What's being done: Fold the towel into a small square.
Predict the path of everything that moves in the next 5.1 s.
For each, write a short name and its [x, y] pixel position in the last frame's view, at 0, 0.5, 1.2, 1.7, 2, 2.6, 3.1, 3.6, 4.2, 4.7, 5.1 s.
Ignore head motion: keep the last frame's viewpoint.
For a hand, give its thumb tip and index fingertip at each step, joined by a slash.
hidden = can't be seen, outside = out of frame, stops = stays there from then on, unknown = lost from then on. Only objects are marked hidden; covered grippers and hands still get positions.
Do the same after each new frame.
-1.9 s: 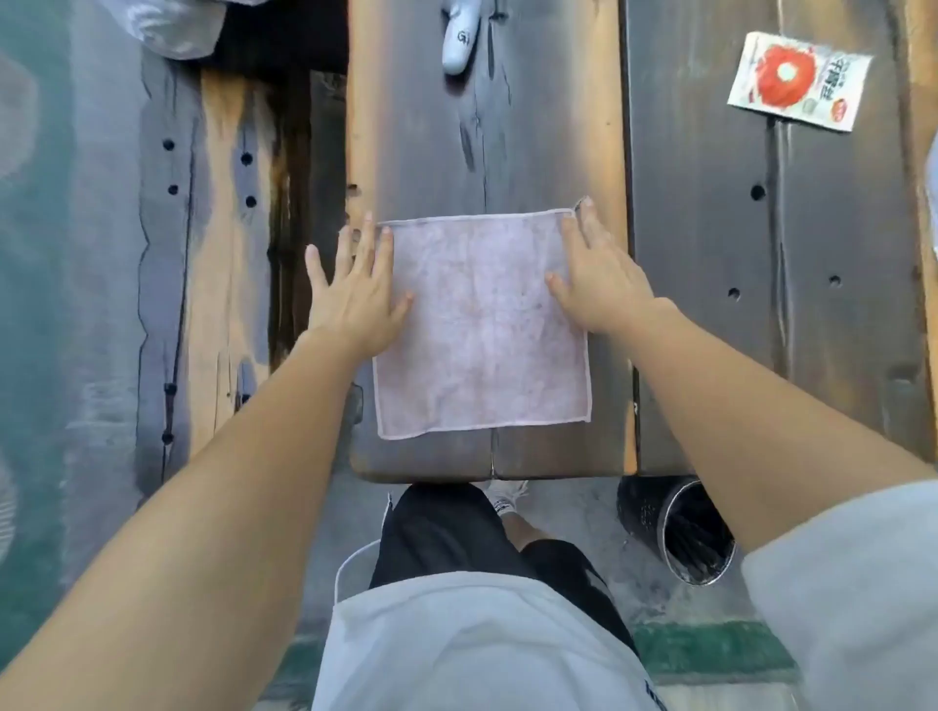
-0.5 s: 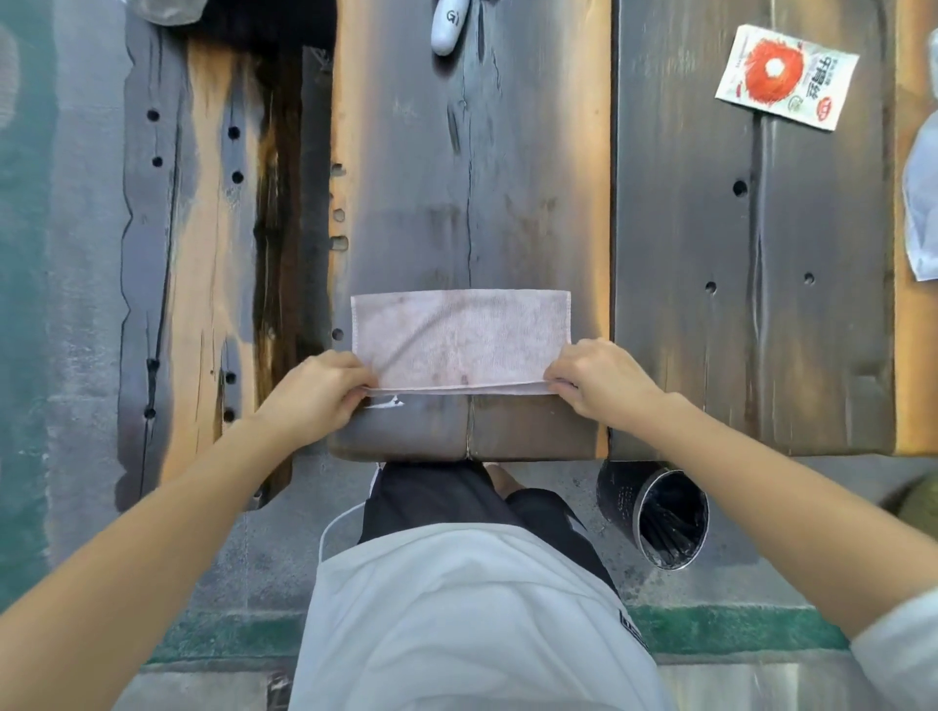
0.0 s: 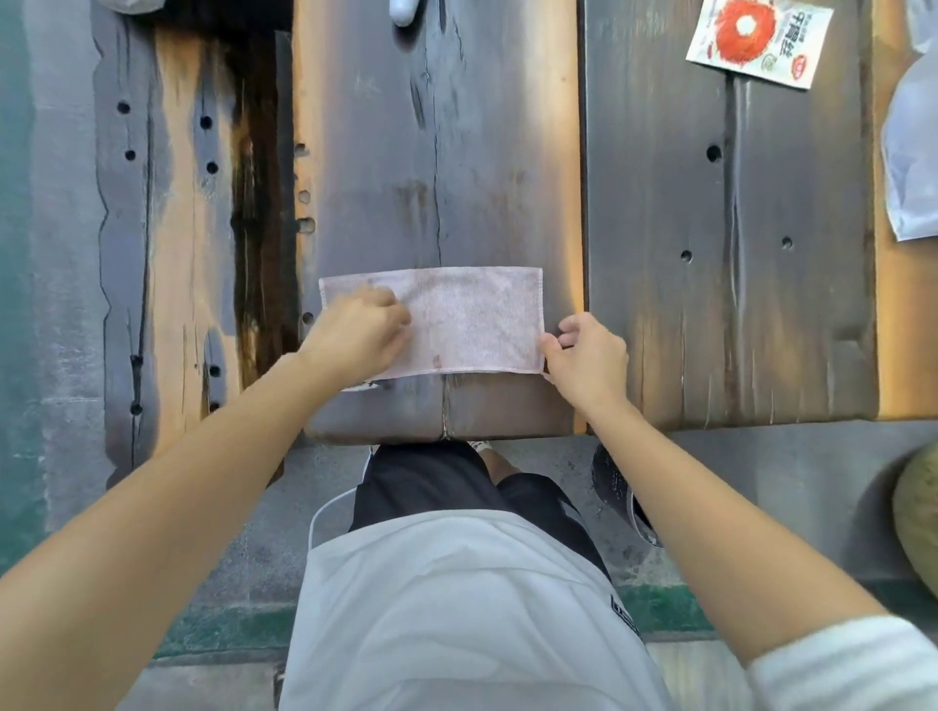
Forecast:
small pale pink towel: [437, 321] [462, 341] [483, 322] [455, 330] [441, 325] [439, 330] [474, 316] [464, 330] [489, 309] [487, 309] [481, 312]
left hand: [393, 331]/[389, 329] [529, 282]/[534, 283] [532, 249]/[542, 261] [391, 281]/[403, 301] [392, 283]/[386, 289] [464, 264]/[474, 282] [459, 259]/[471, 267] [440, 289]/[443, 292] [467, 265]/[485, 268] [441, 270]/[461, 278] [458, 295]/[453, 293]
right hand: [546, 334]/[556, 332] [554, 368]/[546, 371] [586, 329]/[576, 327] [416, 376]/[413, 378] [435, 372]/[426, 372] [502, 357]/[499, 352] [519, 336]/[514, 325] [488, 353]/[488, 350] [519, 322]/[524, 313] [527, 361]/[517, 333] [491, 330]/[502, 344]

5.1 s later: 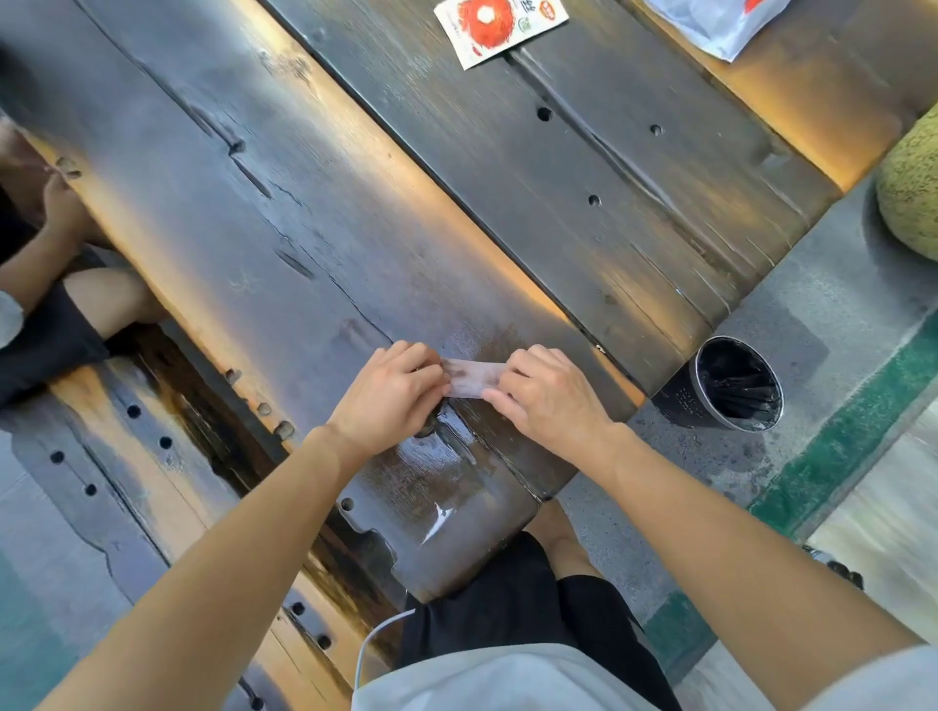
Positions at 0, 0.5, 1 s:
small pale pink towel: [472, 378] [432, 377] [428, 380]
left hand: [442, 382]/[437, 383] [437, 381]/[404, 322] [416, 397]/[389, 341]
right hand: [493, 386]/[511, 388] [457, 392]/[426, 361] [491, 393]/[436, 368]

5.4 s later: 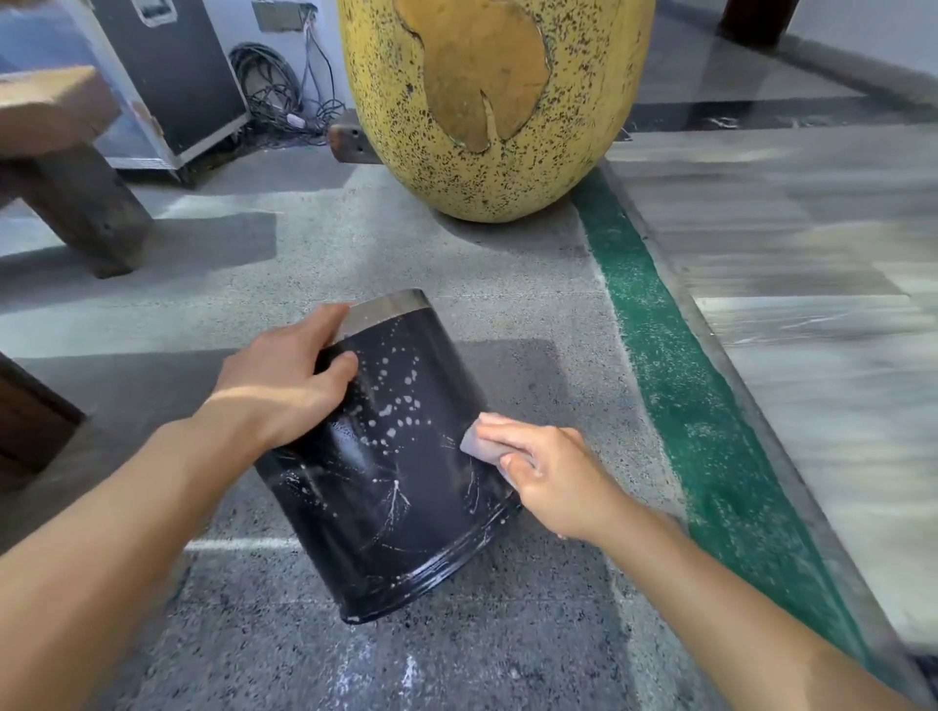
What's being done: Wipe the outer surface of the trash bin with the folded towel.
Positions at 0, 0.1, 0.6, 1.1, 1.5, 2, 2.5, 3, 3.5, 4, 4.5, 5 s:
small pale pink towel: [487, 446] [515, 489] [553, 379] [482, 478] [535, 483] [428, 399] [503, 523] [380, 361] [476, 547] [434, 336] [418, 330] [491, 365]
black trash bin with silver rim: [384, 457] [395, 458] [426, 465] [406, 458] [423, 463] [418, 473] [422, 469] [418, 472] [400, 456] [424, 459] [436, 458] [463, 440]
left hand: [354, 355]/[347, 302] [377, 347]/[367, 299] [407, 367]/[408, 303] [396, 353]/[389, 297] [367, 373]/[352, 304] [348, 391]/[343, 325] [346, 382]/[331, 315] [324, 397]/[322, 328] [265, 409]/[244, 350] [304, 436]/[281, 350] [332, 396]/[326, 324] [450, 300]/[460, 271]
right hand: [516, 455]/[474, 426] [549, 496]/[505, 487] [560, 373]/[535, 327] [520, 503]/[474, 492] [545, 479]/[505, 434] [475, 420]/[426, 413] [538, 540]/[488, 537] [428, 386]/[382, 371] [528, 565]/[482, 565] [442, 312]/[409, 285] [356, 270]/[364, 284] [532, 386]/[488, 353]

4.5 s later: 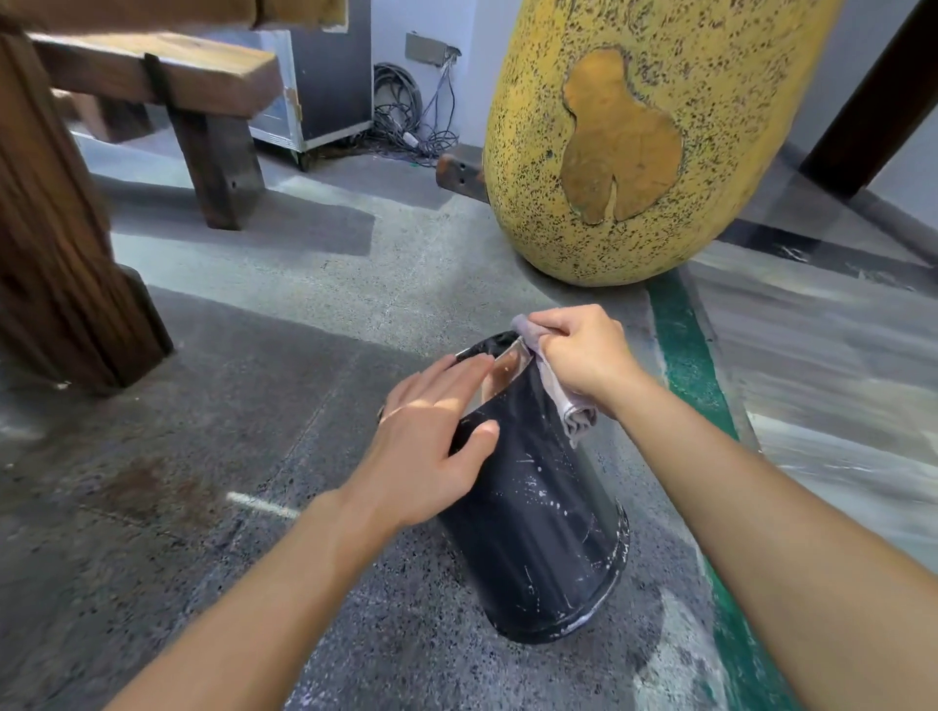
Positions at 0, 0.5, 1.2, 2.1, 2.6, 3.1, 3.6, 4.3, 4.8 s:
small pale pink towel: [555, 381] [612, 431] [705, 610] [747, 532] [809, 542] [780, 485] [850, 605] [776, 657] outside
black trash bin with silver rim: [525, 495] [572, 490] [610, 497] [682, 485] [712, 487] [708, 469] [726, 502] [749, 523] [783, 549]
left hand: [489, 419]/[492, 355] [613, 371]/[609, 344] [704, 372]/[671, 327] [775, 356]/[762, 335] [754, 357]/[735, 341] [771, 332]/[745, 320] [820, 378]/[810, 372] [907, 432]/[861, 420] [911, 463]/[900, 445]
right hand: [522, 317]/[518, 328] [645, 460]/[611, 419] [718, 590]/[694, 541] [762, 548]/[743, 499] [824, 541]/[807, 496] [802, 501]/[774, 460] [872, 589]/[845, 535] outside/[769, 635] outside

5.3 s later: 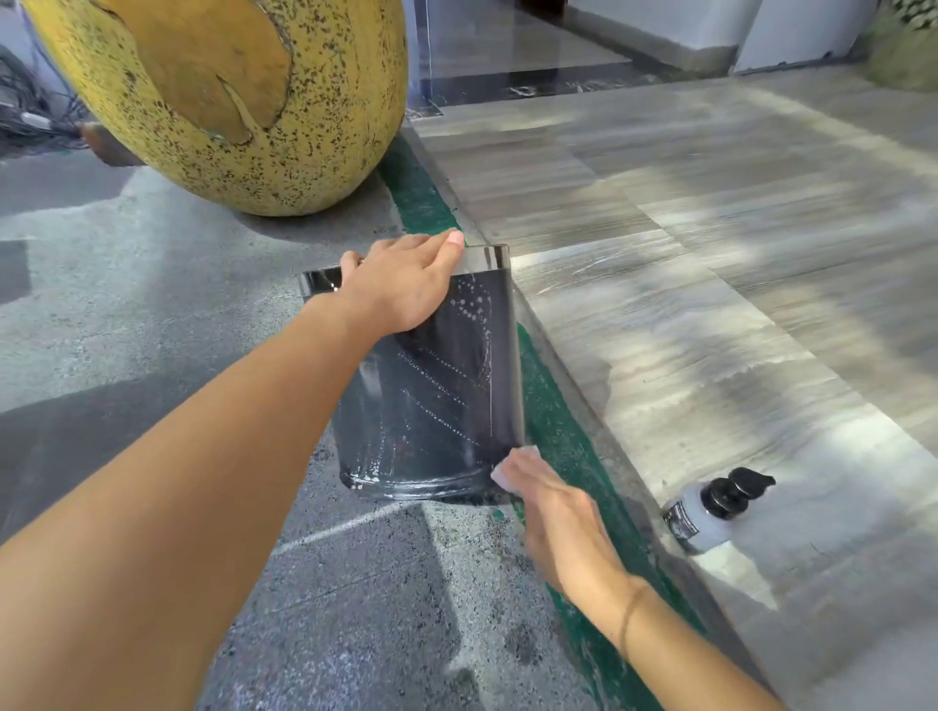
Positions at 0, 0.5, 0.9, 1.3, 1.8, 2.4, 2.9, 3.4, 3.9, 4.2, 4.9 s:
small pale pink towel: [511, 471] [518, 276] [486, 396] [508, 452] [477, 291] [513, 476] [488, 310] [480, 349] [509, 458] [517, 448] [479, 338]
black trash bin with silver rim: [425, 375] [434, 390] [416, 379] [430, 381] [426, 386] [441, 384] [432, 396] [419, 393] [428, 380] [434, 384] [434, 396]
left hand: [456, 235]/[458, 229] [453, 272]/[467, 241] [437, 256]/[440, 231] [455, 260]/[458, 236] [440, 257]/[458, 241] [424, 269]/[432, 239] [417, 296]/[432, 262] [422, 289]/[431, 261] [424, 272]/[420, 244] [401, 295]/[414, 257] [428, 308]/[443, 275]
right hand: [500, 507]/[487, 462] [555, 311]/[519, 270] [519, 423]/[479, 418] [545, 482]/[494, 445] [517, 329]/[473, 298] [543, 514]/[490, 473] [525, 348]/[493, 306] [514, 383]/[470, 361] [543, 508]/[496, 463] [550, 482]/[509, 446] [515, 372]/[480, 338]

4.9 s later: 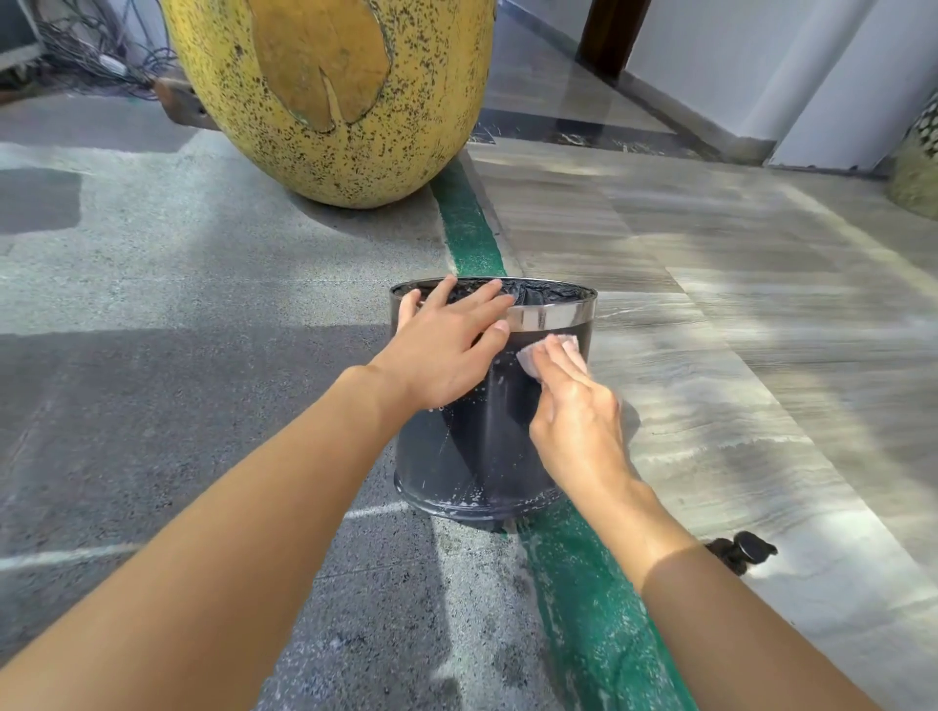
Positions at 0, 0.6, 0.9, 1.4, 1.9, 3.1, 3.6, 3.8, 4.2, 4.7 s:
small pale pink towel: [535, 356] [537, 501] [575, 457] [559, 363] [634, 344] [629, 392] [664, 417] [685, 417] [691, 416] [708, 430]
black trash bin with silver rim: [487, 402] [498, 403] [493, 408] [502, 416] [509, 397] [494, 404] [524, 395] [543, 396] [548, 399] [572, 411]
left hand: [502, 320]/[516, 292] [528, 319]/[528, 286] [515, 351]/[519, 294] [531, 364]/[535, 305] [529, 330]/[535, 278] [486, 363]/[501, 307] [545, 328]/[545, 276] [624, 306]/[607, 271] [625, 312]/[623, 292] [610, 296]/[609, 263]
right hand: [562, 395]/[536, 356] [568, 547]/[520, 505] [599, 434]/[585, 392] [596, 395]/[552, 375] [650, 315]/[653, 283] [644, 364]/[636, 329] [679, 391]/[674, 355] [699, 393]/[695, 357] [713, 395]/[700, 363] [730, 410]/[712, 382]

